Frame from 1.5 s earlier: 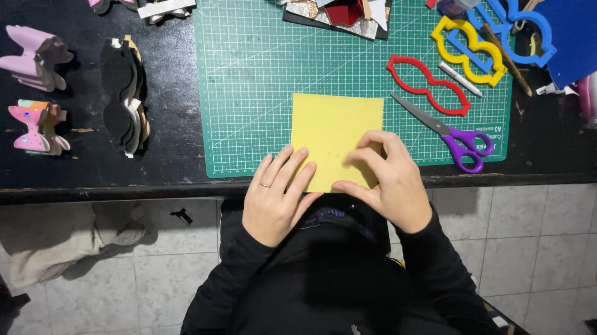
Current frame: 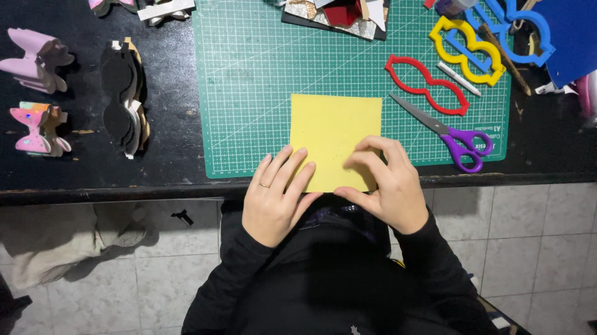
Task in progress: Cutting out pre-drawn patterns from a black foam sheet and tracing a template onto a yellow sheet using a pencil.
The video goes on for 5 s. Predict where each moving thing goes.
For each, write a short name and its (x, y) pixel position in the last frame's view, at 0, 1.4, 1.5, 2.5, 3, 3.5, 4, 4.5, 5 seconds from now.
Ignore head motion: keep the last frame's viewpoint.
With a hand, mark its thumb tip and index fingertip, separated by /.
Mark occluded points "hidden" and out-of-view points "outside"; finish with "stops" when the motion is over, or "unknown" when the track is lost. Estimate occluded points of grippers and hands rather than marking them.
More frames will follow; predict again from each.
right hand: (332, 190)/(350, 158) (335, 195)/(349, 167) (332, 196)/(343, 161) (342, 185)/(354, 152) (349, 184)/(360, 154) (350, 183)/(361, 155) (357, 176)/(362, 158) (366, 167)/(361, 159) (372, 172)/(360, 162)

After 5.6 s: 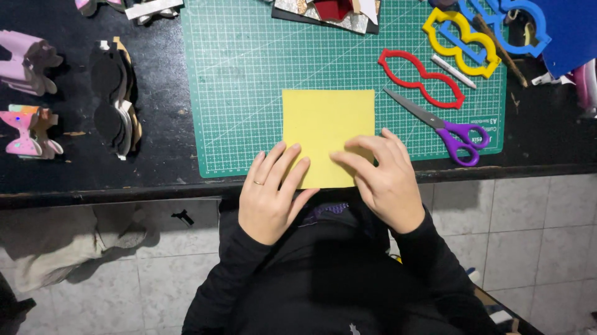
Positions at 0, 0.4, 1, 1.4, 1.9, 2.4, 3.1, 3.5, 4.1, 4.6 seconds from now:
right hand: (358, 171)/(343, 159) (359, 171)/(346, 162) (362, 176)/(348, 172) (363, 175)/(355, 171) (374, 162)/(372, 155) (379, 167)/(375, 161) (371, 176)/(362, 171) (370, 183)/(362, 178) (364, 183)/(352, 176) (361, 183)/(348, 174)

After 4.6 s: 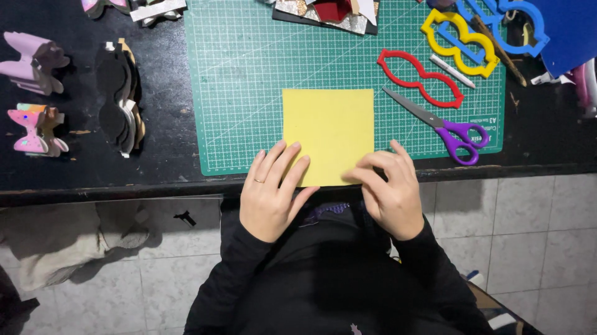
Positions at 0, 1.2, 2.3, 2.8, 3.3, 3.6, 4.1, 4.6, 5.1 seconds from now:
right hand: (362, 180)/(349, 171) (372, 183)/(358, 174) (368, 185)/(352, 179) (364, 185)/(349, 179) (367, 185)/(351, 178) (368, 187)/(352, 183) (378, 186)/(360, 187) (371, 189)/(350, 190) (349, 181)/(347, 169)

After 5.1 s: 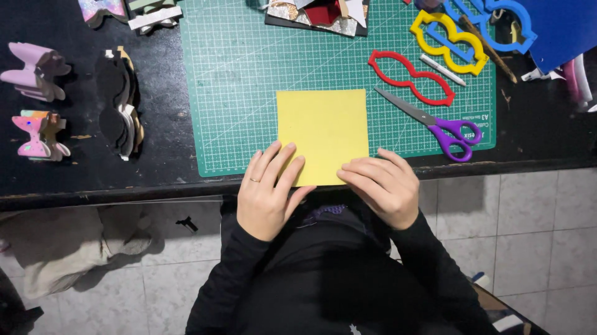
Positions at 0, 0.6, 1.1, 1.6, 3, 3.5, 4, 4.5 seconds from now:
yellow foam sheet: (323, 138) (322, 137) (325, 145) (309, 131) (315, 122) stops
red bow-shaped template: (411, 78) (411, 78) (411, 78) (411, 78) (406, 85) (328, 159) (320, 159) (319, 157)
left hand: (311, 186)/(298, 157) (310, 188)/(299, 157) (303, 182)/(295, 165) (284, 128)/(240, 88) (296, 172)/(284, 141) (300, 182)/(273, 126) (307, 180)/(291, 137) (304, 172)/(289, 136)
right hand: (346, 182)/(344, 169) (365, 217)/(364, 206) (366, 175)/(358, 153) (374, 120)/(391, 83) (447, 108)/(464, 96) (383, 162)/(390, 154) (370, 163)/(376, 144) (384, 157)/(388, 139)

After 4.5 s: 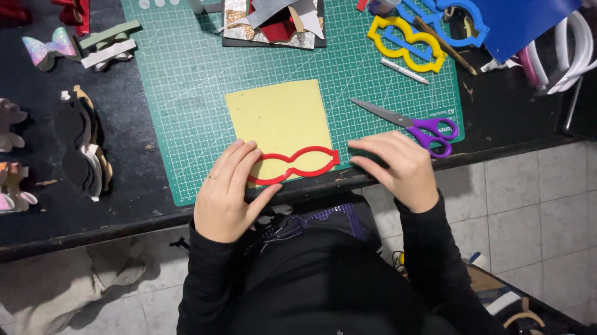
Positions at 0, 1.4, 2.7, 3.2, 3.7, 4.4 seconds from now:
brown wooden pencil: (446, 46) (446, 46) (446, 46) (446, 46) (446, 46) (476, 92)
left hand: (276, 183)/(255, 150) (282, 193)/(253, 153) (278, 189)/(256, 160) (277, 189)/(260, 159) (279, 188)/(267, 161) (280, 195)/(265, 169)
right hand: (354, 159)/(355, 142) (340, 166)/(340, 148) (340, 165)/(337, 148) (339, 165)/(338, 148) (378, 140)/(377, 125) (429, 106)/(451, 94)

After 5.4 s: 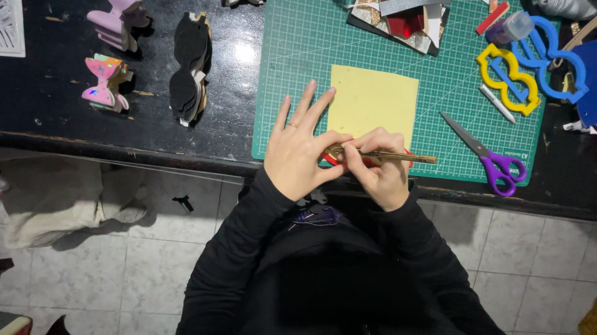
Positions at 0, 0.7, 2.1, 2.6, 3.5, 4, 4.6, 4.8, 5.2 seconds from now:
brown wooden pencil: (384, 154) (382, 149) (419, 127) (384, 153) (415, 177) (430, 159) (453, 168) (452, 166) (426, 154)
right hand: (348, 150)/(368, 145) (346, 148)/(365, 142) (381, 135)/(395, 126) (345, 150)/(363, 143) (377, 156)/(394, 158) (388, 146)/(409, 146) (413, 152)/(434, 155) (413, 152)/(433, 155) (391, 149)/(410, 147)

